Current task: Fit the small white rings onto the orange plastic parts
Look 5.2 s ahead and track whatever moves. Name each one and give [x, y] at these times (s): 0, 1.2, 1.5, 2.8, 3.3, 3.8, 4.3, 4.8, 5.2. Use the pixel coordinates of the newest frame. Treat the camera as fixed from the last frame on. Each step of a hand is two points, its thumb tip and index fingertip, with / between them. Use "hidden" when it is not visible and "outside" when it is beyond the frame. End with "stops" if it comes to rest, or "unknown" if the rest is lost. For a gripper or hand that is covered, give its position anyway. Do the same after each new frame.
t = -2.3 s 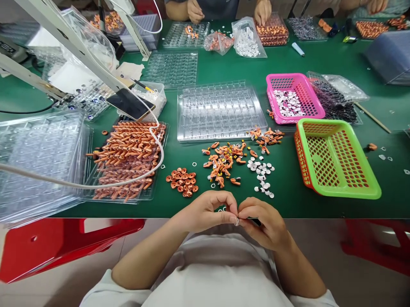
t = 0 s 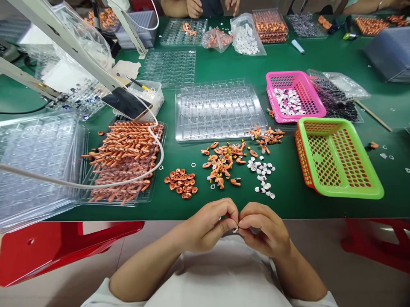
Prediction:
small white ring: [235, 229] [248, 218] [253, 216] [244, 210] [245, 212] [244, 212] stops
left hand: [235, 223]/[235, 228] [228, 208]/[229, 212] [229, 203]/[233, 207] [240, 210]/[248, 209] [241, 211]/[247, 211] [241, 211]/[247, 210] [242, 210]/[245, 209] [244, 210]/[244, 212] [242, 207]/[244, 210]
right hand: [241, 227]/[240, 231] [253, 219]/[254, 218] [254, 215]/[255, 215] [244, 208]/[243, 210] [245, 212]/[244, 212] [245, 210]/[243, 212] stops

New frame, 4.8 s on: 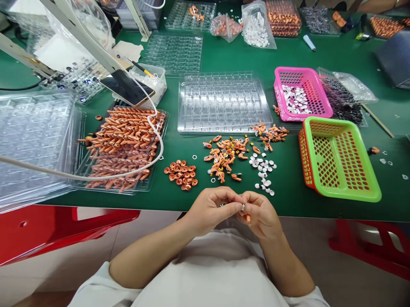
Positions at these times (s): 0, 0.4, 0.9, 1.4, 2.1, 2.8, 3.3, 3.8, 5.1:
orange plastic part: [247, 217] [247, 216] [247, 215] [251, 221] [283, 231] [279, 222] hidden hidden [238, 205]
small white ring: [243, 206] [242, 205] [243, 204] [247, 212] [279, 223] [276, 212] [239, 212] [223, 208] [235, 198]
left hand: [246, 205]/[245, 207] [243, 202]/[245, 205] [238, 204]/[243, 207] [225, 193]/[229, 197] [266, 184]/[266, 185] [265, 177]/[265, 181] [242, 194]/[244, 194] [222, 196]/[231, 195] [234, 201]/[241, 196]
right hand: [243, 205]/[242, 207] [243, 204]/[242, 206] [243, 203]/[245, 206] [247, 210]/[248, 212] [281, 223]/[280, 225] [279, 211]/[279, 216] [247, 217]/[244, 217] [232, 212]/[226, 211] [240, 197]/[240, 203]

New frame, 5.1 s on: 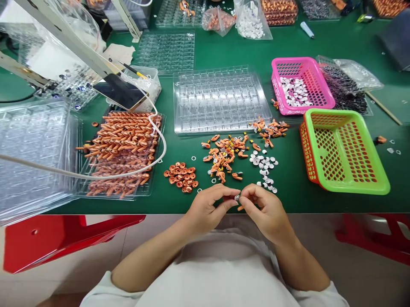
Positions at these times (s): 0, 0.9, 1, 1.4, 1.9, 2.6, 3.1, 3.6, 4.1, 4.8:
orange plastic part: [240, 206] [243, 214] [244, 213] [244, 216] [242, 213] [244, 206] [243, 205] [240, 206] [240, 206] hidden
left hand: [236, 201]/[242, 196] [234, 206]/[246, 203] [236, 206]/[245, 203] [235, 207]/[246, 204] [238, 205]/[243, 200] [238, 202]/[237, 201] [237, 201]/[239, 201] [234, 202]/[238, 204] [238, 202]/[242, 198] [235, 207]/[243, 202]
right hand: [242, 197]/[242, 203] [239, 202]/[243, 206] [239, 202]/[243, 206] [239, 203]/[244, 207] [239, 203]/[241, 203] [241, 211]/[243, 207] [242, 210]/[240, 207] [240, 209]/[239, 207] [244, 202]/[241, 205] [242, 205]/[243, 210]

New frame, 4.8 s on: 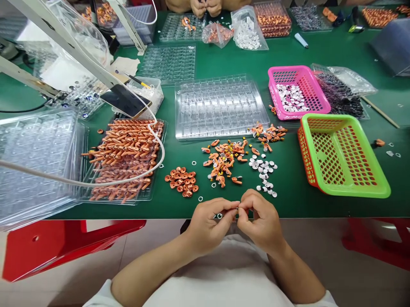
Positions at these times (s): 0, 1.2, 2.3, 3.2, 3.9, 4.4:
orange plastic part: hidden hidden [258, 211] [235, 211] [250, 214] [246, 213]
left hand: [235, 211]/[243, 207] [235, 209]/[238, 205] [193, 174]/[194, 175] [233, 190]/[237, 186] [238, 208]/[237, 199] [240, 207]/[242, 201]
right hand: [241, 209]/[243, 215] [237, 211]/[234, 208] [255, 198]/[253, 205] [240, 211]/[233, 205] [249, 206]/[248, 208] [244, 202]/[244, 209]

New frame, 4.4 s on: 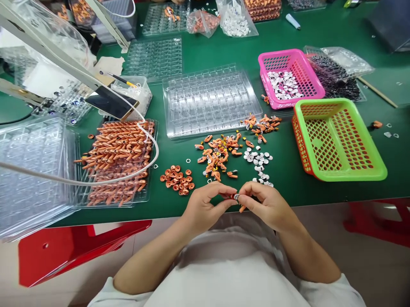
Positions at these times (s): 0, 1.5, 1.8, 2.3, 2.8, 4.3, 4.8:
orange plastic part: [242, 206] [240, 203] [240, 204] [237, 202] [233, 207] [236, 199] [244, 195]
left hand: [235, 200]/[236, 194] [234, 199]/[236, 193] [234, 200]/[236, 194] [232, 200]/[234, 193] [231, 205]/[236, 199] [227, 199]/[231, 200] [295, 204]/[290, 183]
right hand: [239, 196]/[239, 202] [238, 194]/[240, 200] [238, 195]/[239, 201] [237, 194]/[237, 200] [236, 200]/[234, 205] [239, 197]/[235, 193] unknown

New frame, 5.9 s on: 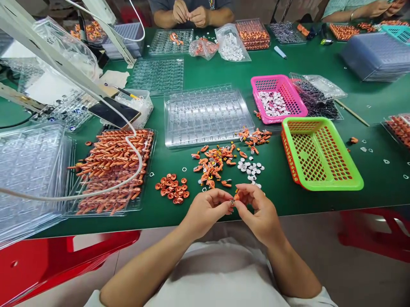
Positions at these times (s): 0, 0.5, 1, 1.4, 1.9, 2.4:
orange plastic part: [236, 198] [234, 201] [232, 201] [232, 201] [233, 199] [232, 207]
left hand: [237, 203]/[234, 202] [234, 205]/[234, 203] [228, 205]/[233, 204] [226, 207]/[231, 207] [230, 204]/[233, 203] [232, 206]/[232, 205]
right hand: [237, 202]/[236, 188] [237, 202]/[233, 190] [236, 201]/[232, 192] [236, 205]/[229, 193] [237, 204]/[231, 190] [238, 205]/[233, 199]

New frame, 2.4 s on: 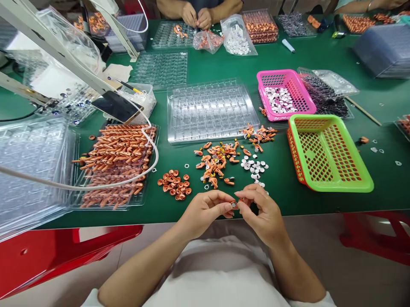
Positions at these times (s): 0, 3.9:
right hand: [241, 204]/[236, 198] [243, 214]/[236, 193]

